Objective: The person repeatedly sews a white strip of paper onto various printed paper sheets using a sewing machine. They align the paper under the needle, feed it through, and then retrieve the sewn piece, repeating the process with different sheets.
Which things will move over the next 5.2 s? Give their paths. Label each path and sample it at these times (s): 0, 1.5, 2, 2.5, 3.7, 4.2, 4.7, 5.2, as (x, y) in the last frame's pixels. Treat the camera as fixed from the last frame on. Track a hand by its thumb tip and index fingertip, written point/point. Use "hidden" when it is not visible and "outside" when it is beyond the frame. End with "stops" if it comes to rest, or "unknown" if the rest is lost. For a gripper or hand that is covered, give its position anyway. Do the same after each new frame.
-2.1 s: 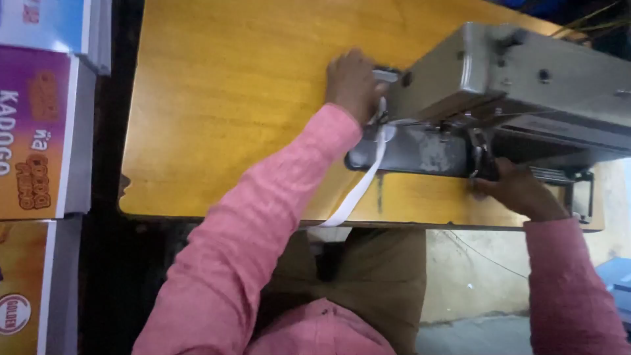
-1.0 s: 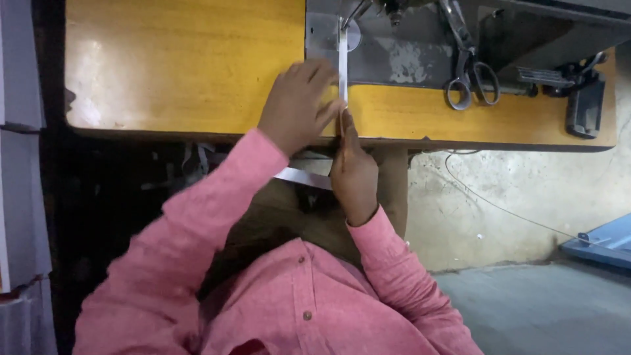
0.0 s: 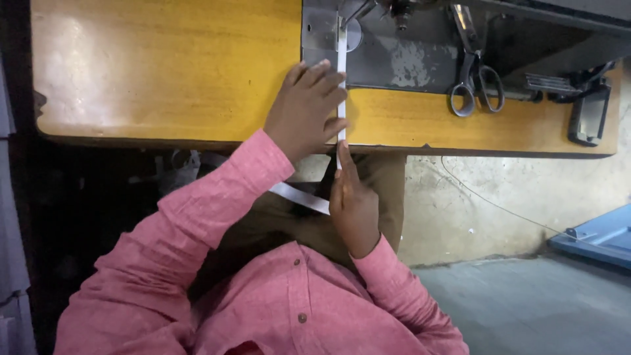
long white strip: (341, 133) (345, 111) (340, 108) (349, 123) (347, 135) (348, 107) (345, 69) (347, 100)
red tomato paste sheet: hidden hidden hidden (276, 100) (274, 72) (275, 34) (270, 17) outside
right hand: (340, 175)/(343, 146) (344, 159)/(349, 134) (338, 162)/(344, 135) (352, 165)/(353, 134) (344, 176)/(349, 147) (352, 138)/(349, 111) (350, 102)/(344, 78) (347, 141)/(347, 113)

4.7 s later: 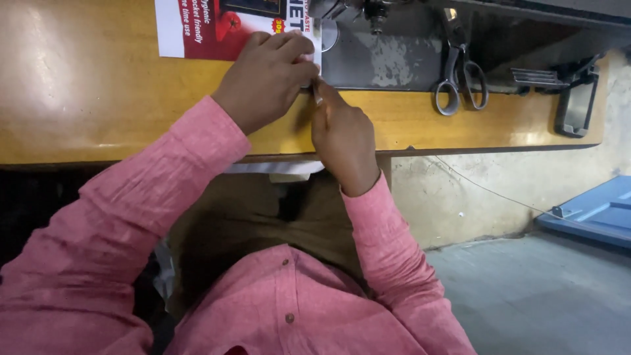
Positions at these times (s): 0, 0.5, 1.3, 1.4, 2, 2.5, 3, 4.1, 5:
long white strip: (317, 74) (321, 106) (320, 132) (321, 136) (313, 130) (331, 140) (339, 152) (323, 155) (325, 141)
red tomato paste sheet: (235, 15) outside outside stops
blue and yellow Zesta sheet: hidden hidden hidden outside (12, 40) (261, 124) (298, 161) (257, 161) (278, 161)
left hand: (302, 79)/(307, 81) (318, 102)/(318, 90) (132, 27)/outside outside outside (271, 138)/(260, 153) (322, 178)/(306, 147) (308, 138)/(330, 106) (326, 150)/(324, 116)
right hand: (323, 109)/(316, 82) (323, 150)/(322, 119) (327, 196)/(323, 169) (322, 196)/(322, 170) (315, 192)/(317, 167) (331, 198)/(332, 167) (348, 200)/(336, 168) (329, 197)/(328, 164) (324, 203)/(327, 174)

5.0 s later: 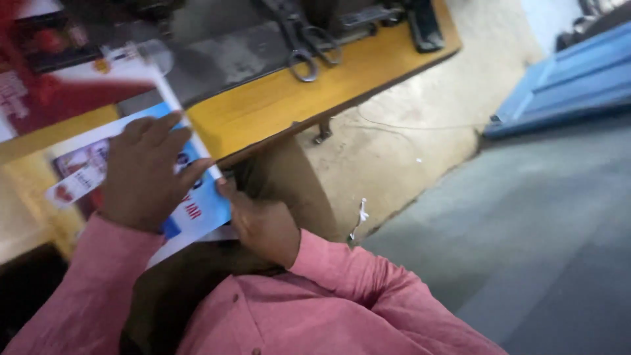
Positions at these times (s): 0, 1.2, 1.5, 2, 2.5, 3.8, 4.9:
long white strip: (202, 153) (186, 136) (194, 146) (178, 127) (165, 99) (175, 147) (183, 157)
blue and yellow Zesta sheet: (133, 192) (57, 141) (51, 137) (21, 101) (11, 86) (24, 113) (24, 113)
left hand: (209, 161)/(189, 131) (177, 119)/(163, 103) (204, 154)/(184, 127) (178, 135)/(174, 128) (159, 104)/(155, 100) outside (59, 175)/(64, 174)
right hand: (233, 210)/(221, 182) (203, 173)/(198, 146) (222, 195)/(206, 168) (202, 160)/(183, 139) (184, 127)/(168, 109) (210, 196)/(199, 165) (209, 192)/(194, 159)

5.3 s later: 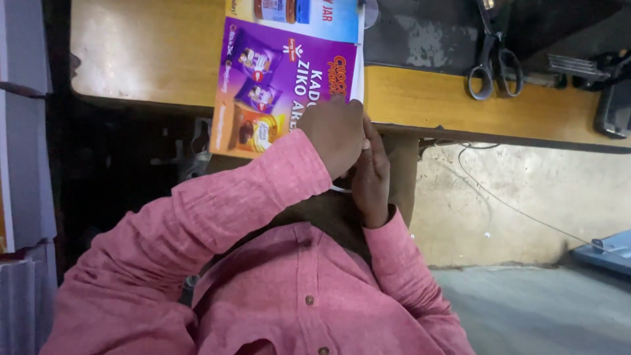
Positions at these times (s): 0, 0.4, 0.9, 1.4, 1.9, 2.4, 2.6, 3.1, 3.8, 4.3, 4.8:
long white strip: (360, 89) (361, 106) (357, 107) (357, 102) (358, 87) (359, 65) (360, 60) (356, 104) (354, 108) (356, 91) (355, 98)
purple and orange cocoa sheet: (286, 91) (291, 101) (288, 108) (290, 106) (291, 89) (291, 61) (294, 55) (289, 59) (290, 59) (292, 40) (292, 35)
left hand: (346, 129)/(349, 128) (344, 91)/(347, 76) (343, 99)/(357, 76) (360, 110)/(356, 81) (361, 98)/(358, 64) (362, 74)/(356, 44) (362, 73)/(357, 40) (363, 94)/(356, 60) (361, 95)/(355, 63) (363, 70)/(350, 50) (353, 110)/(349, 84)
right hand: (365, 143)/(365, 117) (362, 143)/(366, 115) (354, 150)/(362, 122) (354, 152)/(356, 125) (359, 136)/(359, 109) (361, 109)/(360, 84) (361, 106)/(360, 85) (354, 141)/(359, 115) (354, 151)/(355, 122) (354, 131)/(358, 104) (351, 144)/(355, 116)

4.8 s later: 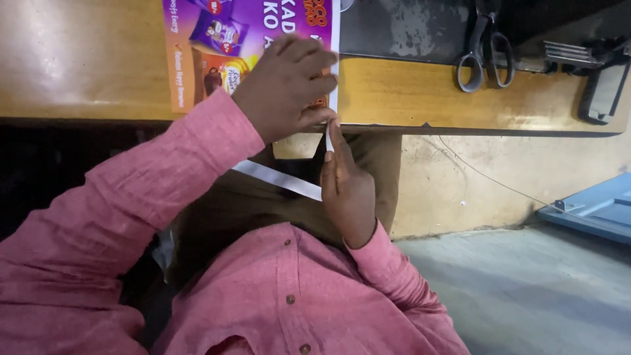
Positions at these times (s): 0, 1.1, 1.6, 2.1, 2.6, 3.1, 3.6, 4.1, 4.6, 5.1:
long white strip: (333, 104) (334, 37) (333, 44) (333, 104) (324, 104) (329, 108) (336, 125) (339, 154) (337, 137) (335, 133)
purple and orange cocoa sheet: (251, 41) outside outside outside stops
golden biscuit sheet: hidden hidden hidden hidden outside outside (187, 78) (248, 101) (256, 101) (256, 106)
left hand: (332, 116)/(325, 87) (330, 47)/(322, 30) (327, 42)/(326, 39) (338, 140)/(334, 112) outside outside (268, 97)/(263, 83) (342, 111)/(325, 103) (324, 103)/(323, 90) (323, 100)/(348, 65)
right hand: (330, 158)/(334, 125) (341, 78)/(333, 47) (337, 68)/(331, 44) (330, 170)/(326, 142) (326, 178)/(325, 149) (327, 177)/(328, 147) (335, 183)/(339, 148) (348, 182)/(345, 147) (340, 182)/(342, 146) (335, 185)/(341, 152)

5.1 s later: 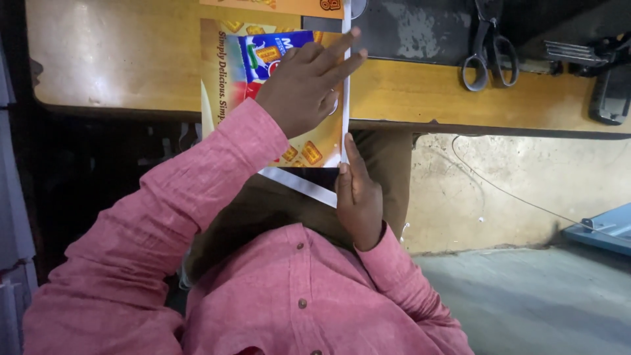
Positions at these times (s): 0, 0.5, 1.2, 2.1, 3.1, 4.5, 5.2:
long white strip: (345, 120) (345, 115) (345, 98) (344, 53) (348, 75) (331, 101) (343, 100)
golden biscuit sheet: (273, 95) (272, 83) (270, 46) outside outside outside outside
left hand: (334, 91)/(357, 58) (349, 108)/(344, 77) (346, 83)/(346, 56) (324, 58)/(339, 58) (346, 56)/(347, 40) (24, 338)/outside outside
right hand: (345, 168)/(350, 138) (341, 166)/(345, 137) (343, 141)/(346, 113) (351, 78)/(343, 57) (347, 128)/(348, 95) (335, 157)/(340, 125) (342, 152)/(346, 137)

